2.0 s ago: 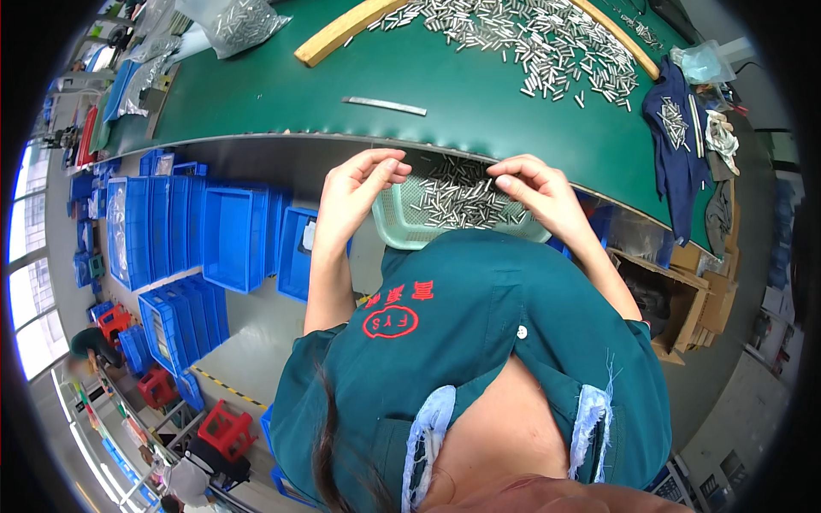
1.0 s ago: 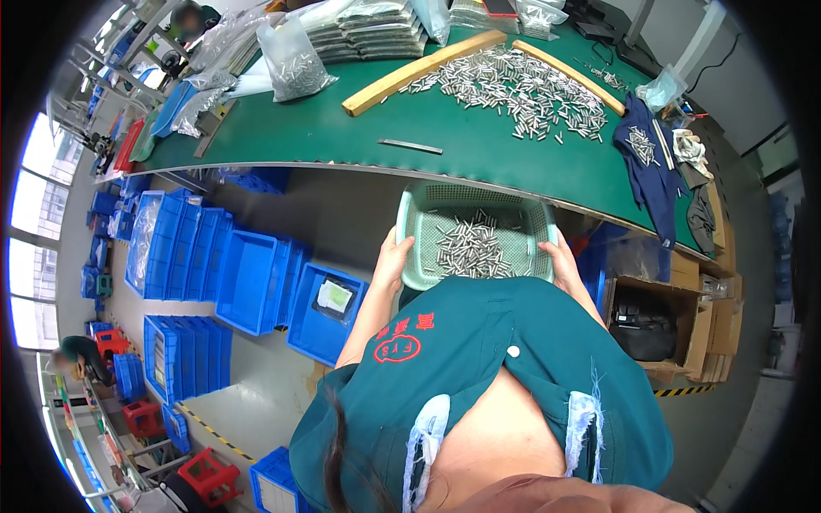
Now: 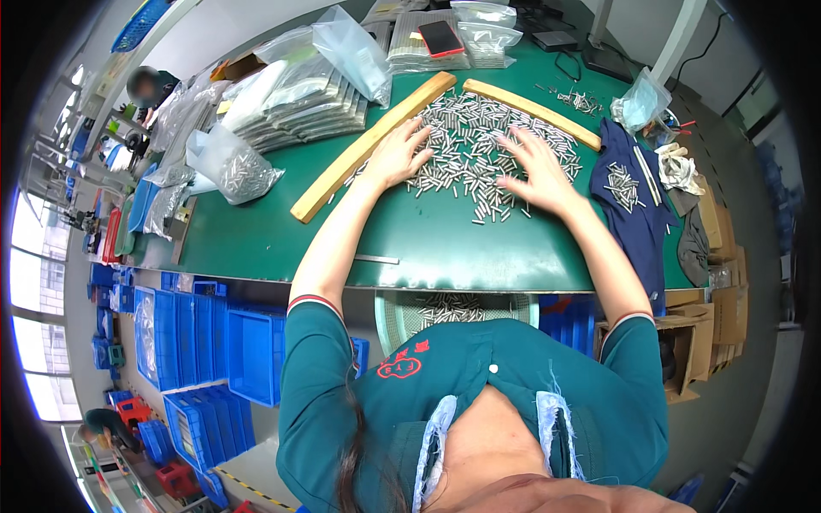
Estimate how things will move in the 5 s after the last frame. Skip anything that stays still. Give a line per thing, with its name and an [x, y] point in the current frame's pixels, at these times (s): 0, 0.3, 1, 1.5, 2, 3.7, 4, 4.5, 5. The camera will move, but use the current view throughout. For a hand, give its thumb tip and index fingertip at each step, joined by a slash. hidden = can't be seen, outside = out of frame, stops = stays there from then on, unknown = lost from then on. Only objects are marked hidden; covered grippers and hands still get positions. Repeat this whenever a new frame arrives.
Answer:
pile of metal pins: [472, 147] [469, 150] [463, 176] [468, 186] stops
small bunch of metal pins: hidden hidden hidden hidden hidden [469, 258] [481, 259] [489, 261] [477, 260]
left hand: [431, 154]/[429, 127] [441, 148]/[435, 124] [452, 203]/[452, 166] [428, 234]/[428, 209] [462, 248]/[457, 244] [457, 264]/[461, 254] [458, 242]/[459, 229] [464, 254]/[464, 243] [459, 266]/[460, 252]
right hand: [499, 184]/[500, 137] [493, 155]/[495, 125] [478, 208]/[471, 173] [515, 245]/[513, 221] [495, 248]/[497, 241] [482, 271]/[484, 239] [479, 275]/[483, 248] [488, 267]/[491, 256] [475, 264]/[480, 257]

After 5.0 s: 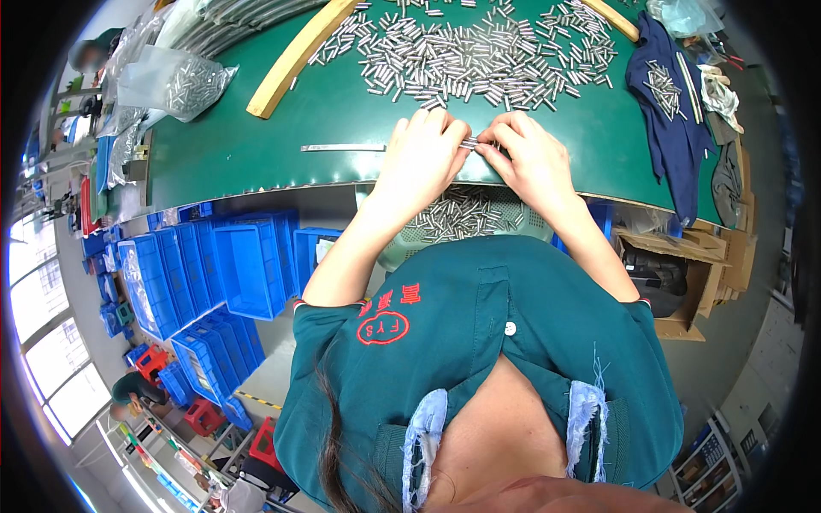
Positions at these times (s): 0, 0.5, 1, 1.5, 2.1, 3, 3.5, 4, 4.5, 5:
small bunch of metal pins: [485, 146] [485, 150] [476, 150] [480, 150] [466, 149] [420, 155] stops
small bunch of metal pins: hidden hidden hidden hidden hidden hidden [449, 115] [478, 140] [482, 143] [484, 146]
left hand: [463, 153]/[463, 135] [455, 147]/[443, 137] [460, 158]/[460, 135] [460, 169]/[456, 152] [443, 158]/[445, 147] [374, 128]/[368, 118] [433, 119]/[430, 108] [461, 134]/[465, 123] [458, 145]/[460, 131] [465, 155]/[465, 138]
right hand: [482, 150]/[489, 142] [487, 156]/[496, 146] [475, 165]/[481, 134] [504, 171]/[513, 145] [475, 167]/[481, 137] [438, 132]/[442, 110] [450, 128]/[459, 107] [490, 151]/[494, 131] [496, 156]/[500, 136] [490, 162]/[496, 131]

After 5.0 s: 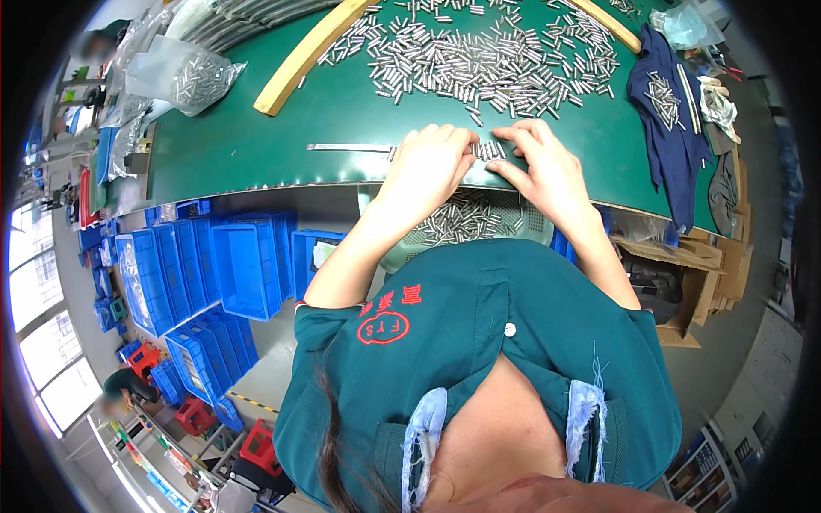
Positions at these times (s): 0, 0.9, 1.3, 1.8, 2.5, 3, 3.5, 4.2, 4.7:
small bunch of metal pins: [488, 151] [484, 151] [471, 153] [441, 155] hidden hidden hidden hidden hidden
left hand: [468, 160]/[469, 143] [455, 155]/[455, 148] [433, 148]/[435, 137] [438, 166]/[431, 140] [467, 101]/[450, 84] [445, 110]/[452, 102] [440, 122]/[457, 120] [453, 128]/[452, 121] [448, 127]/[450, 120]
right hand: [493, 167]/[499, 137] [495, 171]/[499, 143] [459, 165]/[465, 144] [452, 169]/[451, 134] [477, 125]/[484, 117] [512, 137]/[513, 126] [486, 131]/[494, 126] [494, 144]/[491, 111] [467, 136]/[472, 112]

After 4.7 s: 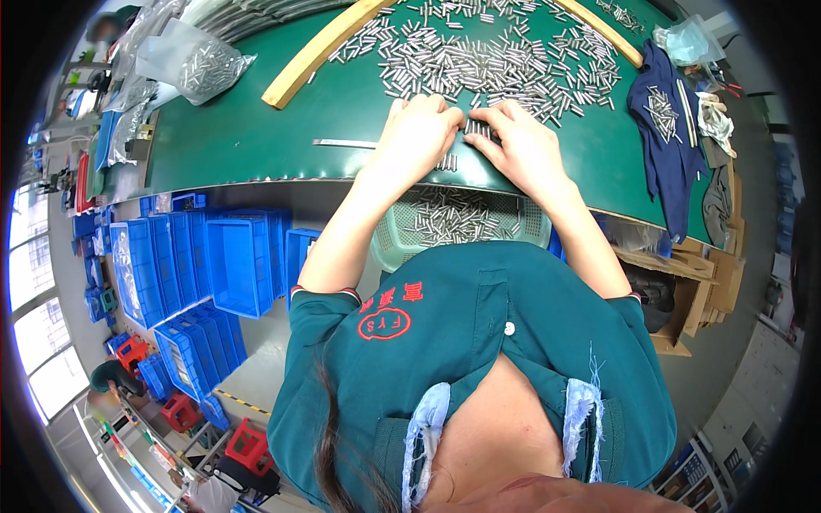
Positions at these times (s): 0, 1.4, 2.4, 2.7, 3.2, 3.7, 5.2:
small bunch of metal pins: hidden hidden [484, 130] [492, 132] [488, 134] [482, 136] [522, 146]
small bunch of metal pins: [478, 130] [469, 164] stops
left hand: [453, 130]/[455, 124] [491, 105]/[486, 93] [472, 133]/[479, 118] [481, 137]/[492, 125] [476, 127]/[481, 112] [457, 115]/[459, 104] [487, 146]/[489, 136]
right hand: [472, 139]/[478, 116] [504, 119]/[506, 106] [510, 144]/[510, 127] [519, 142]/[517, 127] [499, 144]/[499, 127] [471, 145]/[477, 127] [544, 156]/[546, 149]

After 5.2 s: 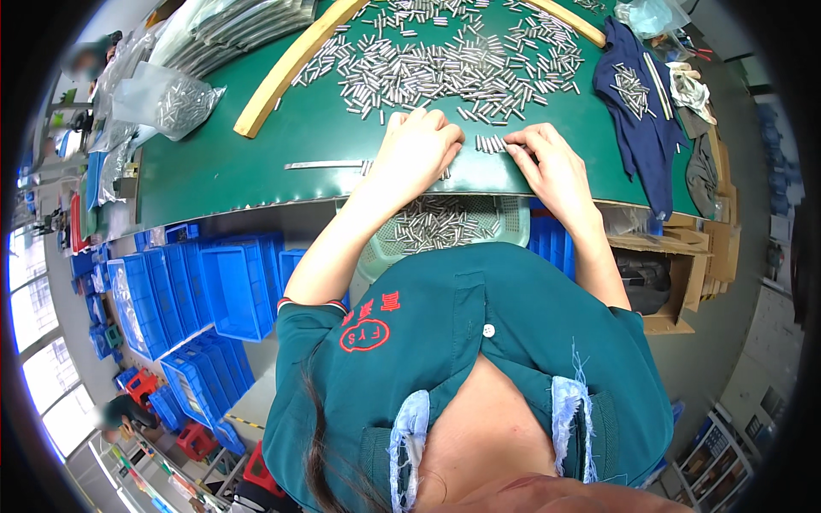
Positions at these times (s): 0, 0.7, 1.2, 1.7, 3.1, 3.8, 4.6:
small bunch of metal pins: [490, 145] [485, 148] [470, 166] [474, 175] [485, 196] [468, 186] [463, 186]
left hand: [455, 149]/[456, 140] [459, 152]/[461, 143] [429, 157]/[433, 142] [462, 183]/[465, 164] [469, 191]/[489, 200] [465, 195]/[480, 187] [460, 192]/[474, 196]
right hand: [513, 151]/[515, 145] [520, 150]/[525, 129] [466, 181]/[466, 157] [482, 186]/[480, 165] [481, 203]/[478, 185] [484, 195]/[465, 165] [469, 195]/[461, 181]

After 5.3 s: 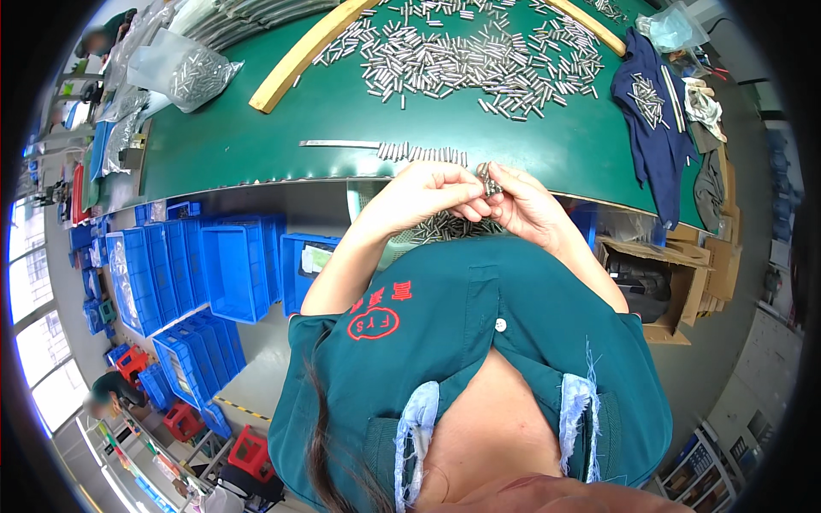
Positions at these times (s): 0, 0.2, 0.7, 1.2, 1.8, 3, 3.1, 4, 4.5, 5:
small bunch of metal pins: [452, 156] [452, 156] [452, 156] [455, 159] [475, 186] [463, 195] [466, 199] hidden hidden hidden
small bunch of metal pins: [422, 154] [422, 154] [422, 154] [422, 154] [422, 154] [422, 154] [422, 154] [422, 154] [432, 152] [449, 155]
left hand: [474, 187]/[483, 195] [476, 185]/[483, 197] [439, 208]/[447, 207] [453, 205]/[463, 209] [470, 187]/[487, 194] [469, 200]/[480, 206] [467, 202]/[478, 208] [411, 196]/[427, 191] [433, 192]/[448, 191] [451, 194]/[465, 196]
right hand: [493, 162]/[479, 172] [494, 165]/[479, 177] [472, 210]/[465, 202] [445, 167]/[452, 149] [485, 191]/[472, 168] [470, 193]/[463, 185] [469, 191]/[462, 186] [453, 200]/[450, 188] [428, 161]/[438, 145] [460, 172]/[463, 147]

